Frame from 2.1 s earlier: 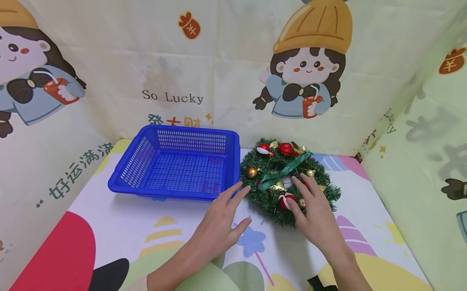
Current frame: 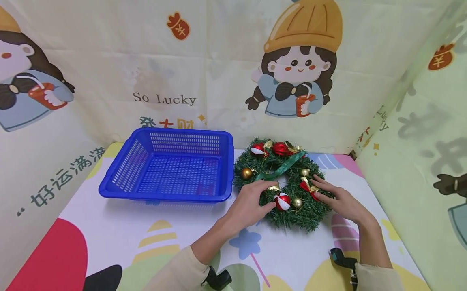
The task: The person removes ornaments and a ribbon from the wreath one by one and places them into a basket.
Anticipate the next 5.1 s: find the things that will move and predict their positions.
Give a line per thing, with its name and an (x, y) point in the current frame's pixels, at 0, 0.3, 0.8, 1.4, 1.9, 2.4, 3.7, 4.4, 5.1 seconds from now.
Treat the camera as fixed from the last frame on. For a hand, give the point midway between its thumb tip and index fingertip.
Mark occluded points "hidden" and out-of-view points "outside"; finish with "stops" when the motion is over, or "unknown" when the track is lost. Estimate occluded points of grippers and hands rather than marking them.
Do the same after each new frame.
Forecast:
red and white ball ornament: (282, 201) (282, 201) (282, 202) (283, 202) (284, 199) (277, 192) (251, 181) (226, 174) (213, 177)
left hand: (278, 195) (283, 195) (290, 202) (288, 205) (288, 200) (282, 194) (252, 183) (228, 177) (214, 179)

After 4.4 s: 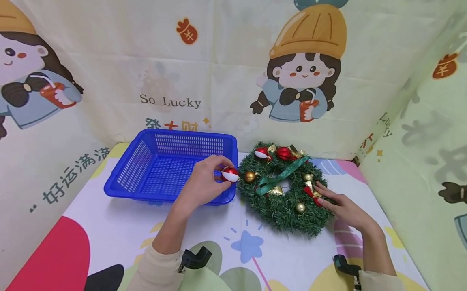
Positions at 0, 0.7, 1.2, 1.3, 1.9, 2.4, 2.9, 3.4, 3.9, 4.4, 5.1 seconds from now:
red and white ball ornament: (230, 175) (217, 177) (215, 186) (215, 187) (217, 191) stops
left hand: (232, 178) (218, 179) (217, 186) (217, 187) (218, 190) (218, 190) (219, 183) (223, 168) (229, 163) (240, 166) (262, 178)

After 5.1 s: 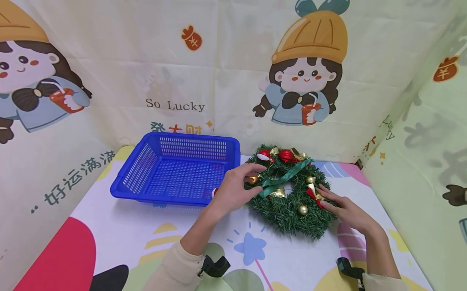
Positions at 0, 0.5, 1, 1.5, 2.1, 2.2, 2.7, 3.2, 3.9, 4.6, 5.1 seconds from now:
small pale gold ball ornament: (303, 210) (303, 210) (303, 210) (303, 210) (304, 210) (304, 210) (304, 211) (305, 211) (303, 205) (289, 197) (266, 186)
left hand: (264, 180) (279, 188) (302, 204) (310, 211) (307, 214) (307, 214) (308, 214) (310, 215) (308, 209) (293, 201) (269, 189)

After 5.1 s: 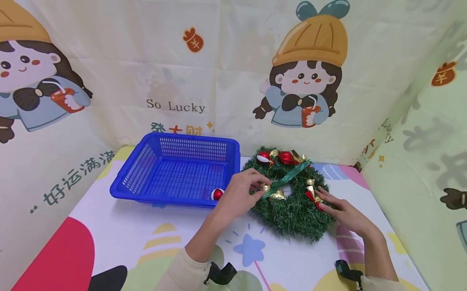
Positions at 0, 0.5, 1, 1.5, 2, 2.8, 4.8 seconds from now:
small pale gold ball ornament: (266, 188) (237, 177) (225, 180) (212, 188) (207, 193) (209, 195) hidden
left hand: (269, 190) (239, 180) (227, 183) (215, 189) (207, 193) (208, 195) (212, 180)

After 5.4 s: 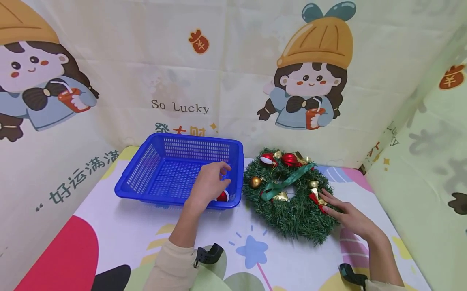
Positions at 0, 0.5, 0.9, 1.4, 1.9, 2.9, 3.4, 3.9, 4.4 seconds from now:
orange-gold ball ornament: (255, 182) (255, 182) (255, 182) (259, 181) (260, 182) (262, 183) (260, 182) (253, 180) (242, 179)
left hand: (230, 176) (249, 174) (258, 178) (262, 182) (263, 184) (262, 185) (262, 184) (255, 183) (244, 182)

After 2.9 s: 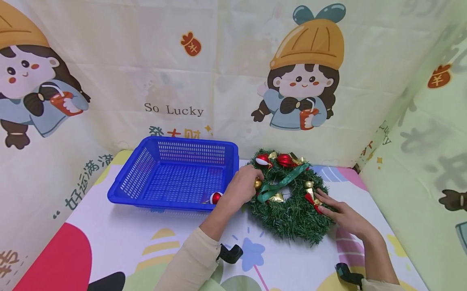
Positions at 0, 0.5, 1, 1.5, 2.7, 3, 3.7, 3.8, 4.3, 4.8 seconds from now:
orange-gold ball ornament: (258, 184) (255, 184) (248, 182) (237, 181) (222, 180) (220, 182) (218, 185) stops
left hand: (257, 186) (257, 185) (250, 184) (239, 183) (223, 182) (221, 183) (218, 186) stops

